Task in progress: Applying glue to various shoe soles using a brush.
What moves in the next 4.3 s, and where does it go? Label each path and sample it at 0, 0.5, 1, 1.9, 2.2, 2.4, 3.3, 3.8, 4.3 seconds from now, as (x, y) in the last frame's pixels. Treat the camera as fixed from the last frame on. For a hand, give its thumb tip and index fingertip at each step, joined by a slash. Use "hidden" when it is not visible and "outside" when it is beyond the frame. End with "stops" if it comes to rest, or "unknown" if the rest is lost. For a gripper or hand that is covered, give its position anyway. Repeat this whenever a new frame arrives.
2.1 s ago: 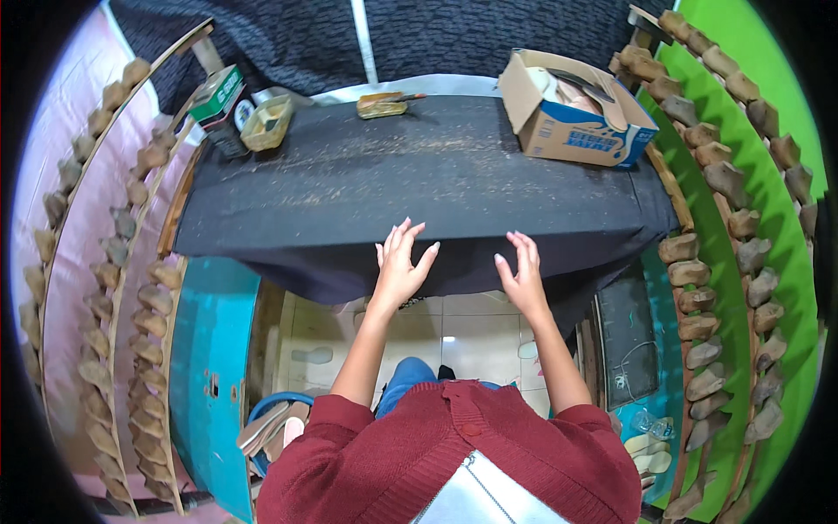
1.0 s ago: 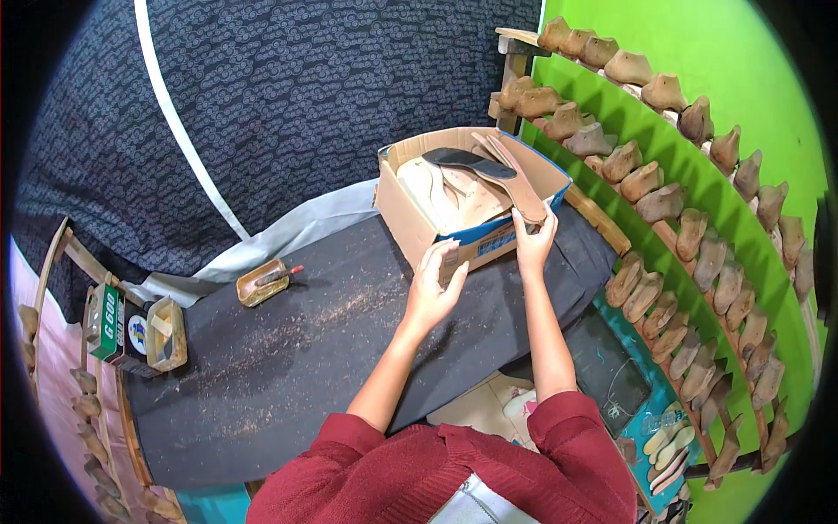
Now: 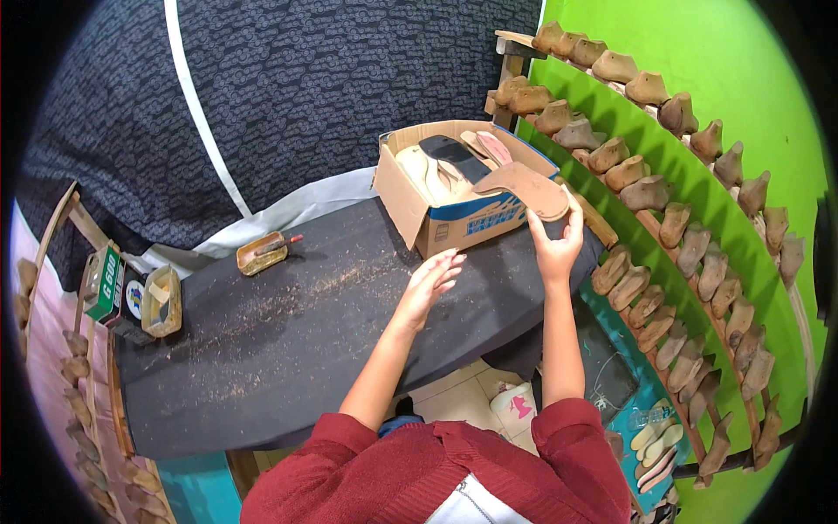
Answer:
brown shoe sole: (524, 183) (487, 321) (360, 371) (251, 337) (240, 319) (240, 302) stops
glue brush with red-tipped handle: (275, 245) (275, 245) (275, 245) (275, 245) (275, 245) (274, 246) (240, 272) (258, 277) (243, 275)
left hand: (446, 261)/(454, 253) (377, 326)/(422, 316) (271, 392)/(303, 371) (216, 349)/(231, 324) (204, 333)/(221, 305) (205, 324)/(219, 296) (207, 319)/(234, 288) stops
right hand: (529, 215)/(560, 190) (534, 368)/(558, 323) (432, 395)/(433, 356) (326, 299)/(323, 282) (319, 229)/(320, 234) (305, 228)/(304, 232) (280, 257)/(277, 256) (292, 259)/(289, 259) (279, 263)/(275, 262)

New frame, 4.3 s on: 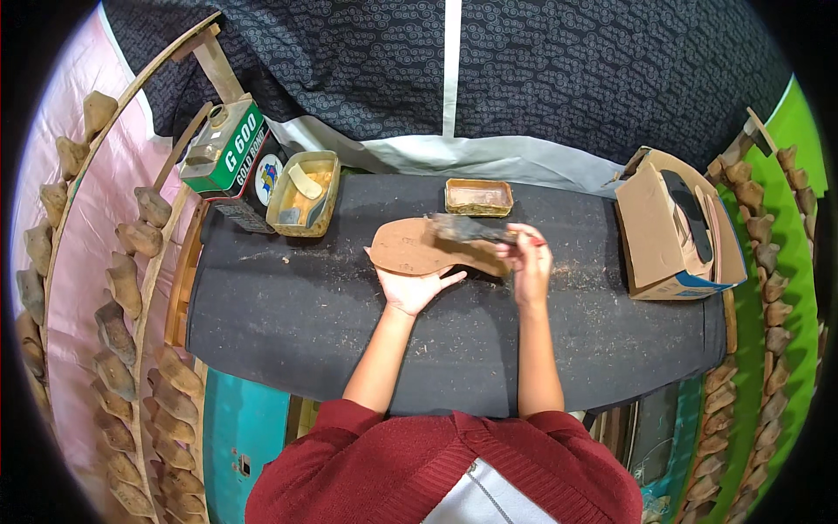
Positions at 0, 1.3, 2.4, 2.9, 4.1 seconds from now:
glue brush with red-tipped handle: (484, 233) (526, 250) (550, 230) (513, 208) (517, 199)
right hand: (522, 234)/(511, 227) (562, 243)/(552, 239) (583, 236)/(575, 232) (544, 224)/(532, 216) (559, 255)/(531, 248)

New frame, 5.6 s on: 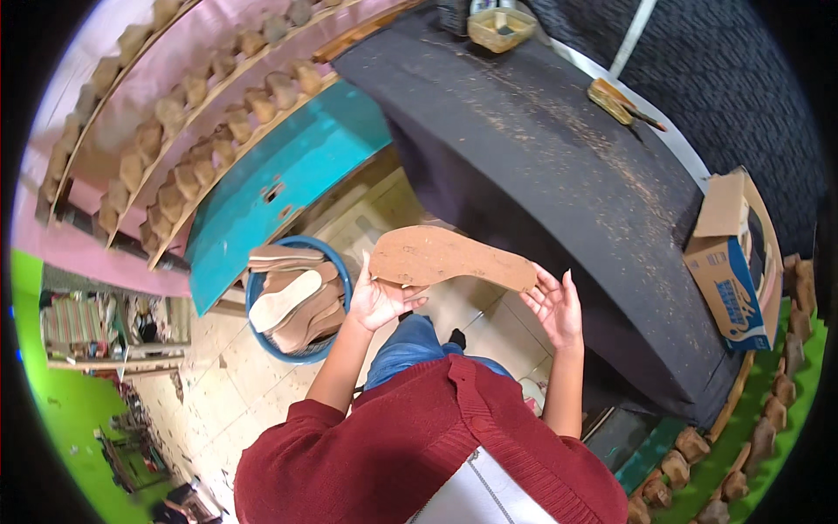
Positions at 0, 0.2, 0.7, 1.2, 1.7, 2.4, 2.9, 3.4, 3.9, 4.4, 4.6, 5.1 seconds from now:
brown shoe sole: (450, 257) (418, 259) (316, 287) (281, 308) (288, 293) (288, 293) (288, 293) (288, 293) hidden hidden hidden hidden
cream shoe sole with red print: hidden hidden hidden hidden hidden hidden hidden (739, 213) (739, 213) (739, 213) (726, 225) (711, 228)
left hand: (364, 251)/(412, 248) (332, 255)/(376, 244) (260, 296)/(275, 289) (241, 315)/(251, 313) (250, 311)/(257, 309) (294, 312)/(290, 296) (390, 309)/(392, 286) (535, 316)/(543, 294) (647, 289)/(659, 273) (744, 218)/(748, 207) (752, 217)/(754, 201) (735, 226)/(725, 199)
right hand: (572, 271)/(533, 266) (542, 265)/(503, 262) (396, 272)/(381, 276) (330, 280)/(329, 285) (341, 261)/(348, 259) (362, 318)/(368, 321) (460, 347)/(465, 346) (583, 369)/(583, 364) (668, 346)/(670, 343) (736, 286)/(744, 283) (732, 271)/(746, 268) (722, 274)/(739, 267)

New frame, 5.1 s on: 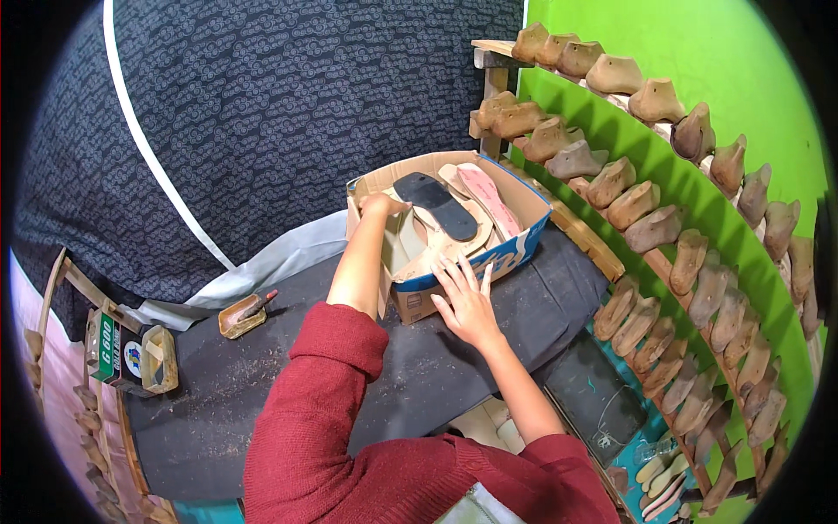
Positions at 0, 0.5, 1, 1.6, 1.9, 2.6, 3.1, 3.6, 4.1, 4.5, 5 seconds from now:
glue brush with red-tipped handle: (255, 307) (255, 307) (255, 307) (255, 307) (255, 307) (255, 307) (255, 307) (258, 299) (248, 359) (248, 373) (273, 372)
cream shoe sole with red print: (403, 236) (392, 230) (395, 162) (401, 194) (362, 265) (266, 383) (263, 371) (262, 367) (253, 369) (250, 366) (257, 370)
left hand: (410, 208)/(382, 205) (405, 208)/(369, 200) (401, 143)/(356, 122) (379, 194)/(332, 166) (344, 287)/(284, 240) (200, 399)/(216, 366) (207, 378)/(219, 354) (207, 367)/(220, 343) (201, 367)/(225, 341) stops
right hand: (435, 297)/(436, 265) (439, 300)/(438, 268) (437, 292)/(437, 266) (498, 255)/(488, 240) (479, 277)/(457, 265) (339, 370)/(331, 368) (287, 294)/(294, 292) (265, 290)/(266, 291) (264, 359)/(263, 351) (261, 378)/(259, 367) (278, 369)/(281, 366)

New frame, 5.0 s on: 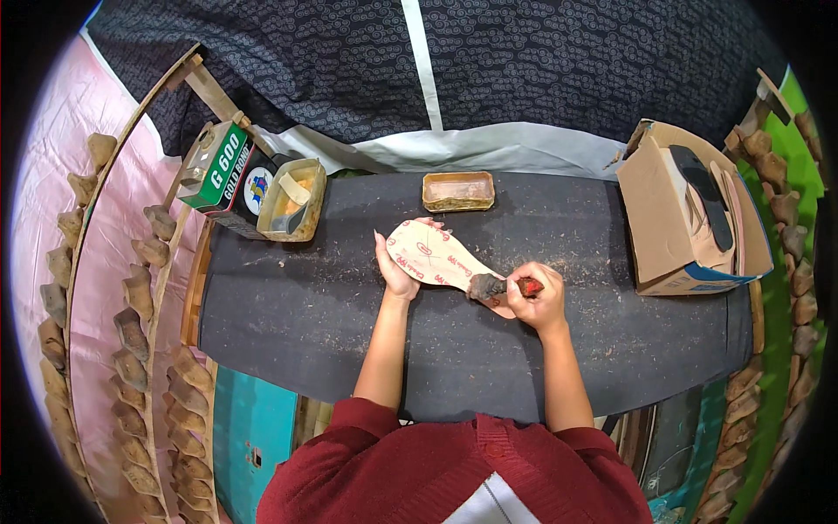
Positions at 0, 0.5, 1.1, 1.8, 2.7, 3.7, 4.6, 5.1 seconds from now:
glue brush with red-tipped handle: (504, 286) (532, 290) (481, 267) (530, 286) (538, 313) (549, 345) (519, 339) (544, 344)
cream shoe sole with red print: (448, 262) (451, 262) (440, 260) (450, 264) (449, 277) stops
right hand: (509, 283)/(516, 281) (531, 278)/(539, 281) (493, 278)/(500, 267) (538, 275)/(544, 277) (546, 300)/(555, 303) (553, 348)/(567, 342) (535, 348)/(543, 339) (570, 342)/(569, 340)

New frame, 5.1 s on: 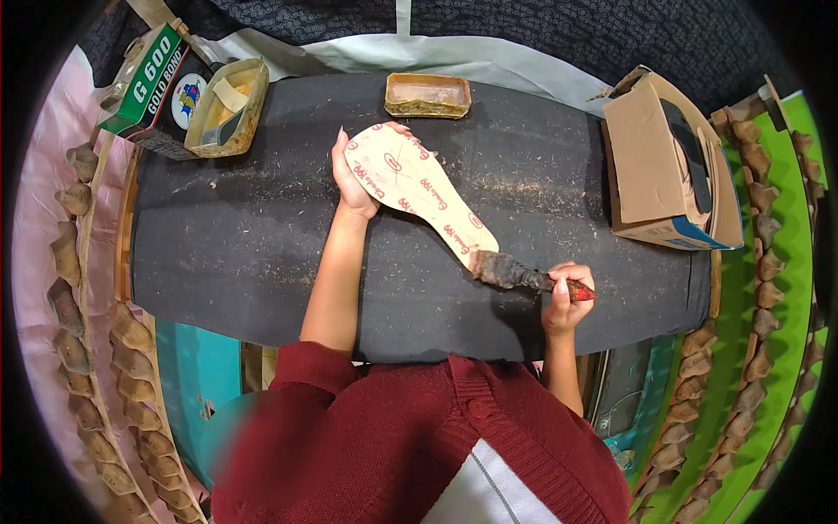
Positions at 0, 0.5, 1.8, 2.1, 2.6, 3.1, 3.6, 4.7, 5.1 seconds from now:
glue brush with red-tipped handle: (530, 278) (533, 268) (472, 103) stops
cream shoe sole with red print: (419, 191) (415, 191) (415, 188) (414, 183) (418, 176) (416, 172) (298, 304) (294, 475) (277, 462)
left hand: (341, 129)/(403, 129) (341, 129)/(400, 128) (337, 128)/(394, 126) (336, 127)/(389, 120) (325, 137)/(371, 115) (322, 129)/(378, 108) (194, 326)/(217, 289) (283, 508)/(282, 498) (262, 497)/(259, 494)
right hand: (553, 277)/(551, 274) (560, 263)/(557, 262) (497, 130)/(497, 118) (539, 182)/(525, 190) (539, 222)/(504, 203) (537, 224)/(499, 202) (452, 296)/(396, 284) (287, 452)/(295, 451) (274, 441)/(279, 433)

